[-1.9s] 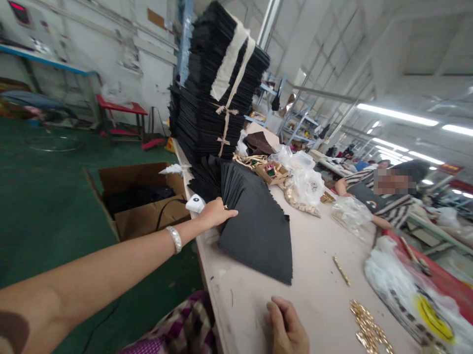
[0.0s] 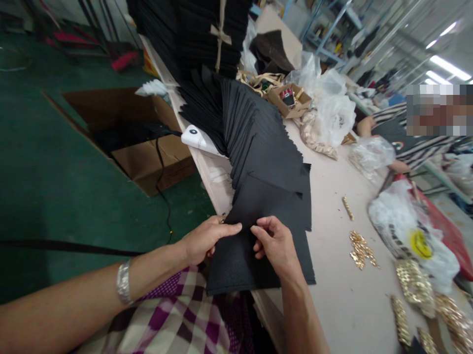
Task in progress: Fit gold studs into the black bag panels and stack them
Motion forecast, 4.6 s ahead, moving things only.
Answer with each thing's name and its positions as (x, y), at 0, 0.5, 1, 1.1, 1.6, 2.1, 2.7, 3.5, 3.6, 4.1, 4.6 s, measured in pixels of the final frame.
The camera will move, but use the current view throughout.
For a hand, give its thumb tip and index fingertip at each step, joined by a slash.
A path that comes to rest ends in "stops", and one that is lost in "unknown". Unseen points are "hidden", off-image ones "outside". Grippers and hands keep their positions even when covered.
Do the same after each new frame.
black bag panel: (259, 241) (259, 227) (278, 255) (274, 259) (273, 268) (279, 267) (283, 264) (283, 264) (285, 261) (293, 262) outside
gold stud: hidden hidden hidden hidden hidden (351, 253) (289, 274) (285, 275) (286, 275) (293, 275) outside
handful of gold studs: hidden (241, 230) (267, 289) (273, 302) (271, 303) (271, 306) (273, 310) (275, 305) (275, 304) (276, 300) (294, 311)
right hand: (254, 226)/(258, 225) (272, 222)/(276, 225) unknown

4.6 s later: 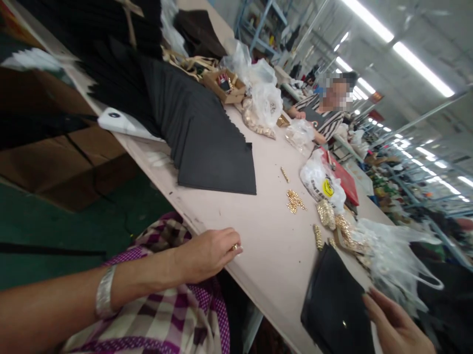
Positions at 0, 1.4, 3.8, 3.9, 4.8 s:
black bag panel: (217, 157) (217, 157) (242, 222) (241, 226) (239, 231)
handful of gold studs: (236, 247) (189, 201) hidden hidden hidden
left hand: (241, 250)/(237, 256) (194, 201)/(203, 203) (226, 247)/(243, 246) (223, 252)/(244, 245) (227, 269)/(242, 244)
right hand: (361, 297)/(363, 292) (206, 196)/(202, 191) unknown

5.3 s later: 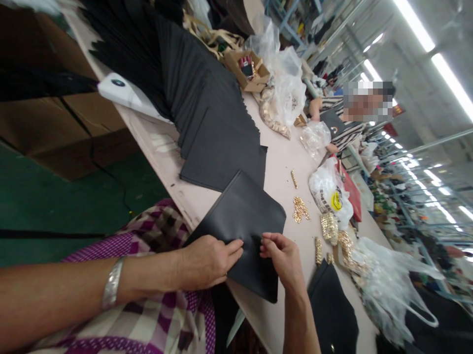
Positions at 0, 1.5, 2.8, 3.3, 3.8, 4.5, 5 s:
black bag panel: (242, 236) (243, 232) (234, 215) (273, 245) (328, 287) stops
gold stud: (262, 241) (242, 243) (240, 238) hidden hidden hidden hidden
handful of gold studs: hidden hidden hidden hidden hidden (226, 237) (215, 224)
right hand: (263, 238)/(261, 237) (247, 244)/(243, 245) (271, 234)/(276, 223) unknown

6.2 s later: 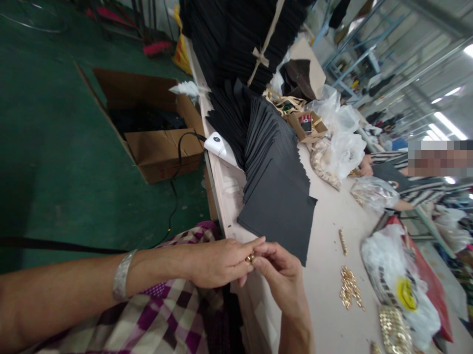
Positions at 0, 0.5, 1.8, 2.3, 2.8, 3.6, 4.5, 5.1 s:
black bag panel: (279, 214) (279, 214) (249, 300) (245, 298) (241, 294) (314, 316) (296, 299) (291, 295)
handful of gold studs: (250, 258) (242, 247) hidden hidden hidden hidden hidden hidden
right hand: (256, 260)/(253, 257) (266, 256)/(259, 255) (262, 273)/(260, 271) (251, 267)/(249, 268) (248, 266)/(249, 265) unknown

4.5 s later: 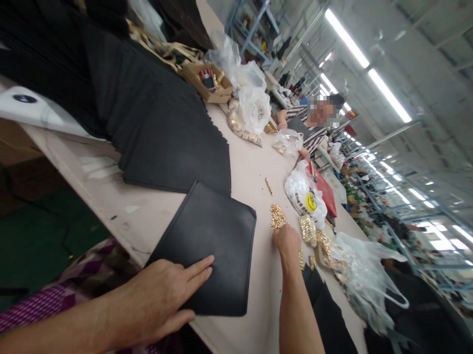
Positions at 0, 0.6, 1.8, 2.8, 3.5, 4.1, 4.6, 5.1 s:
black bag panel: (205, 254) (205, 249) (210, 250) outside (328, 339) stops
black bag panel: (177, 152) (177, 152) (177, 152) (177, 152) (177, 152) (177, 152) (166, 182) (148, 275)
gold stud: hidden (212, 264) (211, 265) outside hidden hidden hidden hidden
handful of gold studs: hidden hidden hidden (185, 307) hidden hidden (69, 223) (91, 250)
left hand: (184, 305)/(212, 274) (187, 319)/(206, 280) (183, 308)/(205, 284) (187, 313)/(214, 261) (154, 301)/(187, 245) (133, 240)/(154, 202) (101, 211)/(114, 205) (122, 267)/(115, 262)
right hand: (281, 231)/(280, 232) (218, 266)/(215, 268) (236, 243)/(247, 238) (320, 341)/(324, 316) (168, 293)/(160, 281) (149, 225)/(145, 223) (188, 201)/(183, 206) (192, 285)/(183, 292)

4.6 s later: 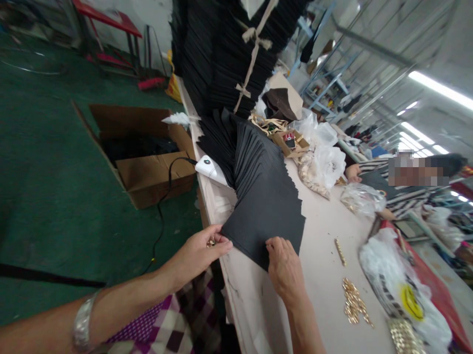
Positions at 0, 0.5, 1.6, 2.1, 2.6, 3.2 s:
black bag panel: (265, 226) (255, 318) (262, 337) (297, 315) (292, 307) (291, 313)
handful of gold studs: (212, 242) (221, 270) hidden hidden hidden hidden
left hand: (233, 242)/(229, 234) (236, 297)/(229, 287) (249, 313)/(245, 319) (287, 336)/(292, 315) (257, 335)/(291, 325) outside/(281, 331)
right hand: (272, 246)/(265, 248) (274, 349)/(266, 352) (259, 311)/(263, 315) (295, 298)/(296, 307) (332, 327)/(329, 317) (351, 312)/(347, 310)

